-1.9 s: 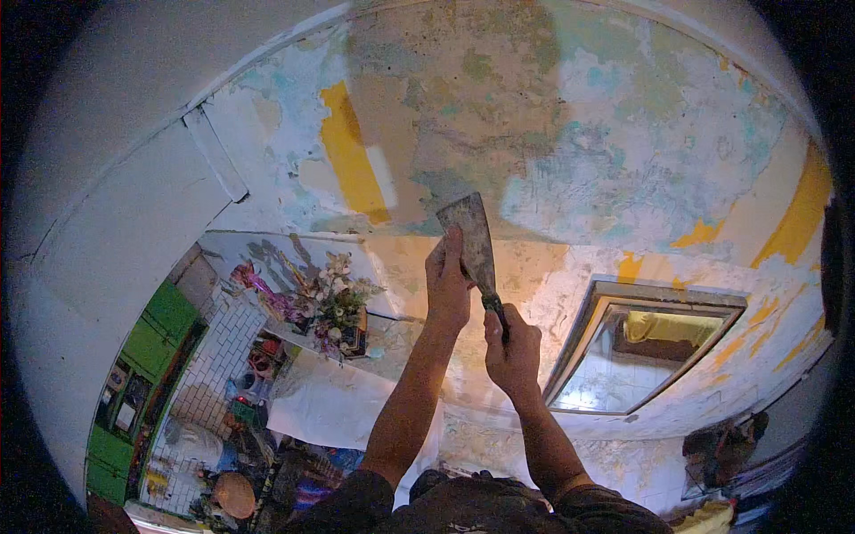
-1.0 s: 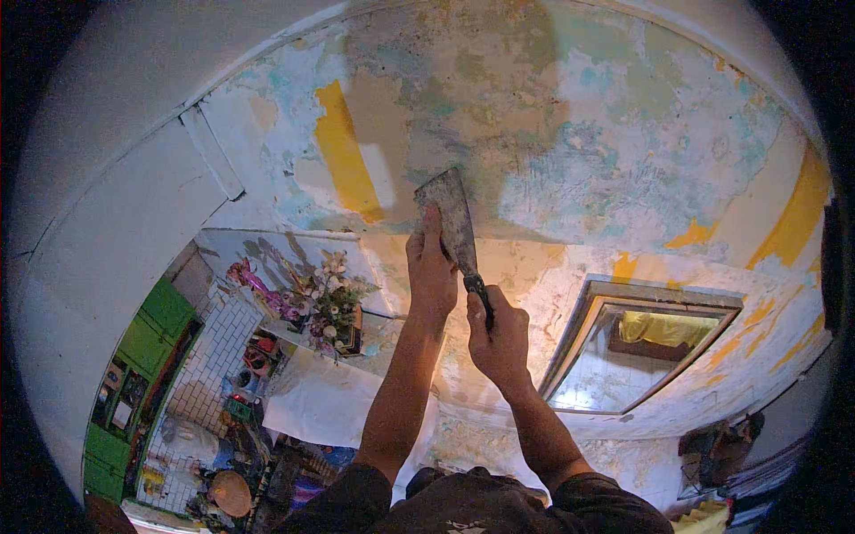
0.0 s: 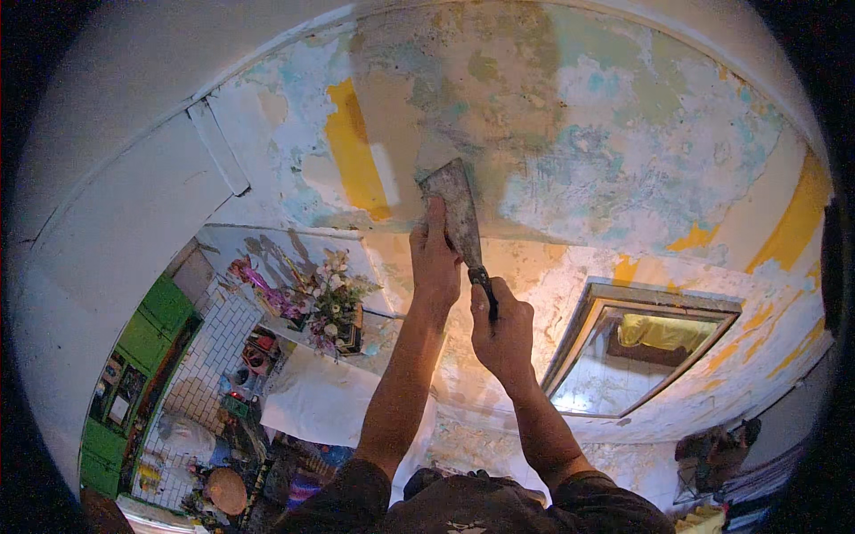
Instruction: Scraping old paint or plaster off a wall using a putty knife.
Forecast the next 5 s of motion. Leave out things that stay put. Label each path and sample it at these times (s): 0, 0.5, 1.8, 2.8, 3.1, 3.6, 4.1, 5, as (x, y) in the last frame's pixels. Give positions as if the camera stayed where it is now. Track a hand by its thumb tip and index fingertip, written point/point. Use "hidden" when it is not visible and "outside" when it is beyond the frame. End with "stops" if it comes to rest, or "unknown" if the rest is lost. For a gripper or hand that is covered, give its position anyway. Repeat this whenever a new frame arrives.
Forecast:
metal putty knife with black handle: (465, 234) (475, 252) (461, 240) (430, 218) (477, 255) (523, 298) (530, 303) (470, 221)
left hand: (457, 241)/(437, 195) (442, 213)/(463, 230) (460, 236)/(437, 191) (399, 182)/(425, 189) (427, 218)/(443, 241) (444, 231)/(403, 191) (420, 214)/(372, 183) (466, 220)/(481, 233)
right hand: (480, 297)/(485, 307) (485, 299)/(491, 310) (473, 296)/(477, 306) (443, 273)/(450, 281) (486, 313)/(487, 320) (527, 347)/(523, 360) (532, 348)/(528, 362) (489, 280)/(500, 287)

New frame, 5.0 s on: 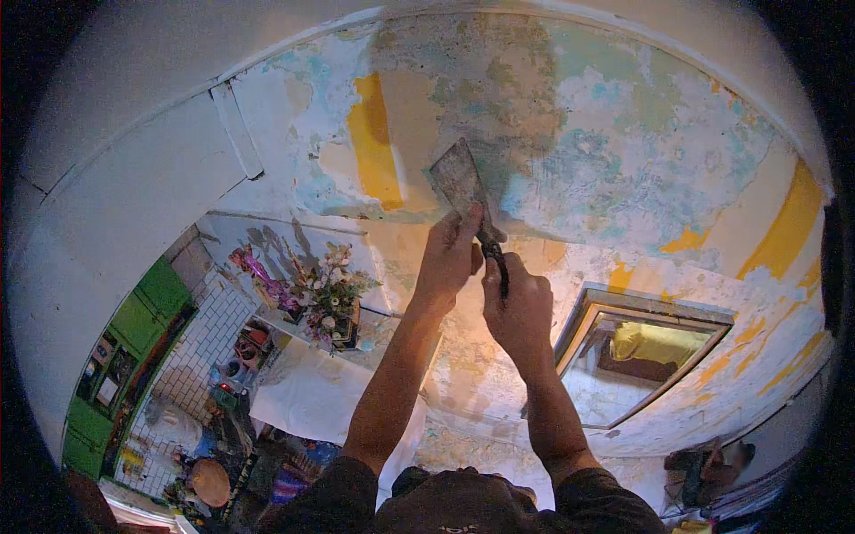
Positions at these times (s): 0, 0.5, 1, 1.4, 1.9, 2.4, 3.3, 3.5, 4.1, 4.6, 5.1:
metal putty knife with black handle: (478, 214) (487, 222) (474, 209) (467, 206) (472, 213) (468, 210) (482, 281) (486, 289) (464, 263) (473, 264) (460, 258)
left hand: (474, 212)/(487, 226) (474, 206)/(487, 220) (461, 201)/(480, 209) (458, 197)/(477, 211) (461, 202)/(481, 214) (455, 203)/(475, 213) (464, 270)/(482, 276) (471, 269)/(487, 275) (453, 247)/(467, 261) (457, 242)/(472, 252) (442, 239)/(460, 254)
right hand: (494, 270)/(502, 278) (493, 268)/(501, 276) (487, 267)/(496, 272) (484, 262)/(495, 266) (485, 268)/(496, 275) (482, 267)/(493, 272) (497, 330)/(497, 335) (485, 337)/(483, 331) (462, 305)/(472, 281) (471, 303)/(477, 281) (463, 303)/(467, 280)

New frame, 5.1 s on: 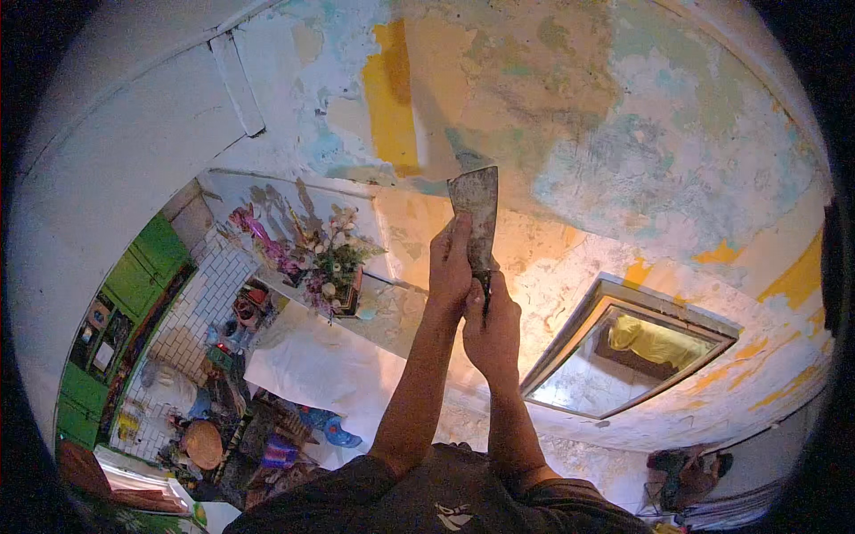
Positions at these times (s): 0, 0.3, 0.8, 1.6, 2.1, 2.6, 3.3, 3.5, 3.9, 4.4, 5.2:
metal putty knife with black handle: (480, 238) (477, 241) (473, 238) (481, 247) (482, 242) (499, 247) (493, 237) (489, 240) (495, 247) (493, 247) (506, 247)
left hand: (461, 214)/(479, 232) (462, 217)/(480, 231) (458, 216)/(475, 229) (462, 229)/(476, 240) (474, 245)/(484, 260) (485, 245)/(488, 261) (483, 242)/(489, 259) (483, 241)/(490, 258) (486, 245)/(492, 260) (480, 245)/(485, 265) (480, 259)/(485, 264)
right hand: (479, 288)/(484, 263) (478, 286)/(483, 261) (470, 284)/(476, 264) (477, 292)/(482, 271) (478, 285)/(478, 281) (486, 283)/(492, 271) (488, 286)/(495, 272) (486, 285)/(492, 270) (490, 290)/(492, 287) (485, 288)/(489, 282) (501, 291)/(502, 295)

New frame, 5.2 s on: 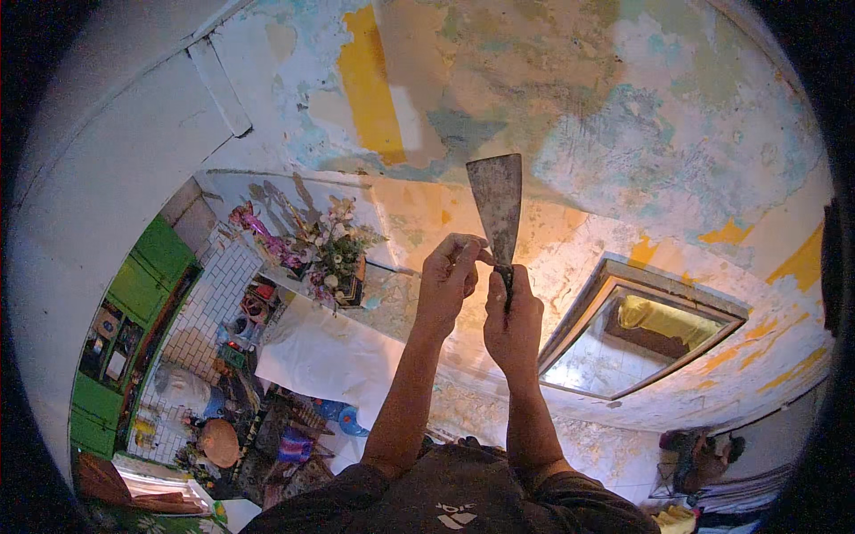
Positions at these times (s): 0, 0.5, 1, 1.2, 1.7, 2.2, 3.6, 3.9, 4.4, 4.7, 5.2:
metal putty knife with black handle: (501, 231) (479, 224) (475, 220) (483, 221) (468, 237) (431, 240) (413, 223) (409, 225) (421, 230) (410, 205) (415, 210)
left hand: (475, 245)/(481, 250) (443, 254)/(454, 255) (437, 259)/(449, 262) (434, 261)/(446, 265) (431, 264)/(442, 266) (410, 205)/(423, 203) (388, 181)/(405, 194) (387, 180)/(403, 195) (402, 209)/(415, 214) (401, 215)/(418, 225) (407, 227)/(422, 234)
right hand: (498, 277)/(500, 281) (480, 265)/(484, 264) (475, 265)/(479, 265) (480, 265)/(484, 264) (468, 279)/(470, 280) (434, 277)/(431, 283) (402, 261)/(404, 266) (401, 261)/(402, 271) (417, 271)/(419, 274) (406, 247)/(416, 227) (410, 254)/(420, 239)

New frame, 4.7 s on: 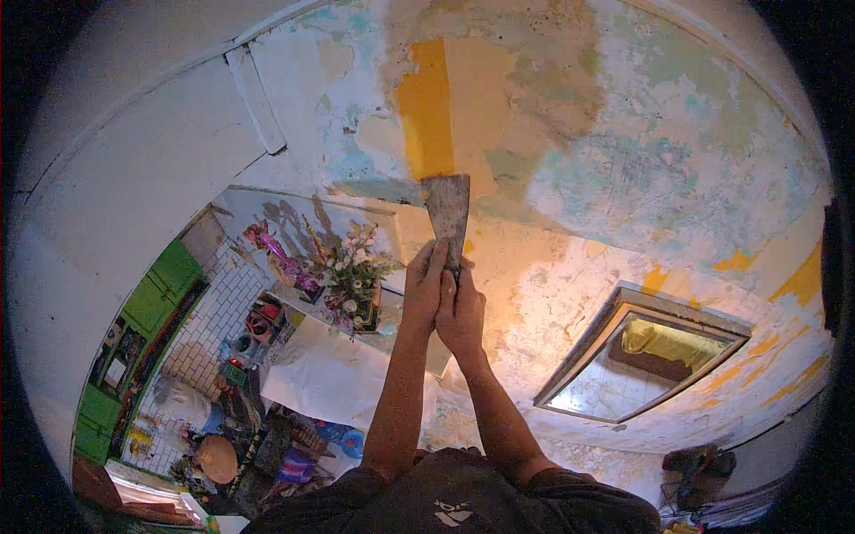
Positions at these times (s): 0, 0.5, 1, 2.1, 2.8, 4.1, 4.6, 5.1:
metal putty knife with black handle: (450, 236) (455, 241) (432, 275) (452, 328) (469, 132) (415, 82) (402, 77) (397, 72)
left hand: (442, 246)/(457, 256) (447, 258)/(461, 265) (426, 263)/(436, 259) (440, 330)/(446, 335) (385, 252)/(374, 238) (356, 99)/(365, 67) (357, 93)/(363, 58) (398, 83)/(401, 56)
right hand: (447, 277)/(454, 258) (449, 284)/(457, 269) (442, 316)/(445, 314) (477, 358)/(486, 360) (522, 174)/(532, 166) (447, 66)/(465, 49) (432, 60)/(441, 39) (399, 44)/(436, 19)

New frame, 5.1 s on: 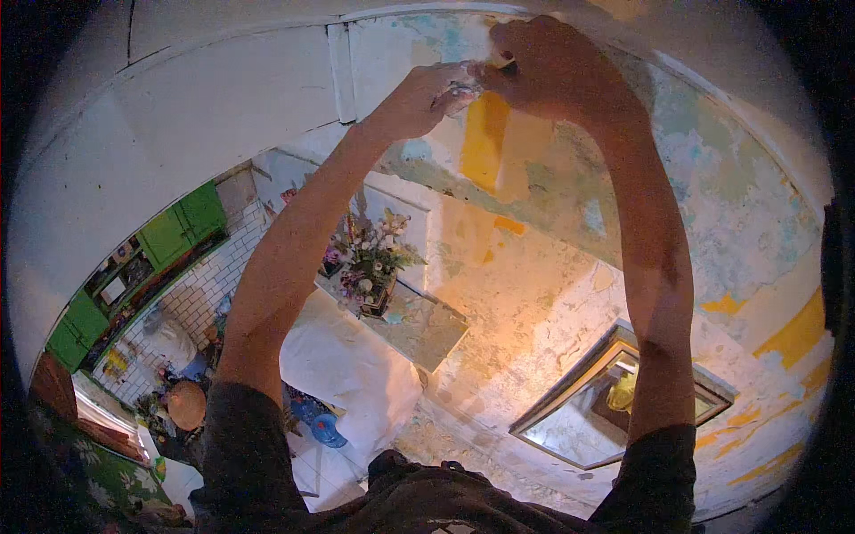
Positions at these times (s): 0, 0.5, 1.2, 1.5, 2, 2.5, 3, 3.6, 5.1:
metal putty knife with black handle: (474, 83) (468, 86) (466, 85) (460, 88) (452, 92) (450, 93) (448, 94) (453, 93) (456, 95)
left hand: (472, 92)/(478, 72) (463, 95)/(466, 78) (464, 97)/(469, 77) (463, 99)/(471, 78) (454, 98)/(460, 80) (437, 106)/(441, 86) (448, 105)/(453, 78) (447, 101)/(452, 79) (464, 100)/(471, 81)
right hand: (483, 62)/(513, 51) (448, 44)/(484, 46) (434, 51)/(479, 60) (439, 66)/(490, 73) (416, 68)/(466, 57) (411, 94)/(434, 65) (426, 79)/(391, 68) (427, 66)/(395, 61) (452, 53)/(470, 59)

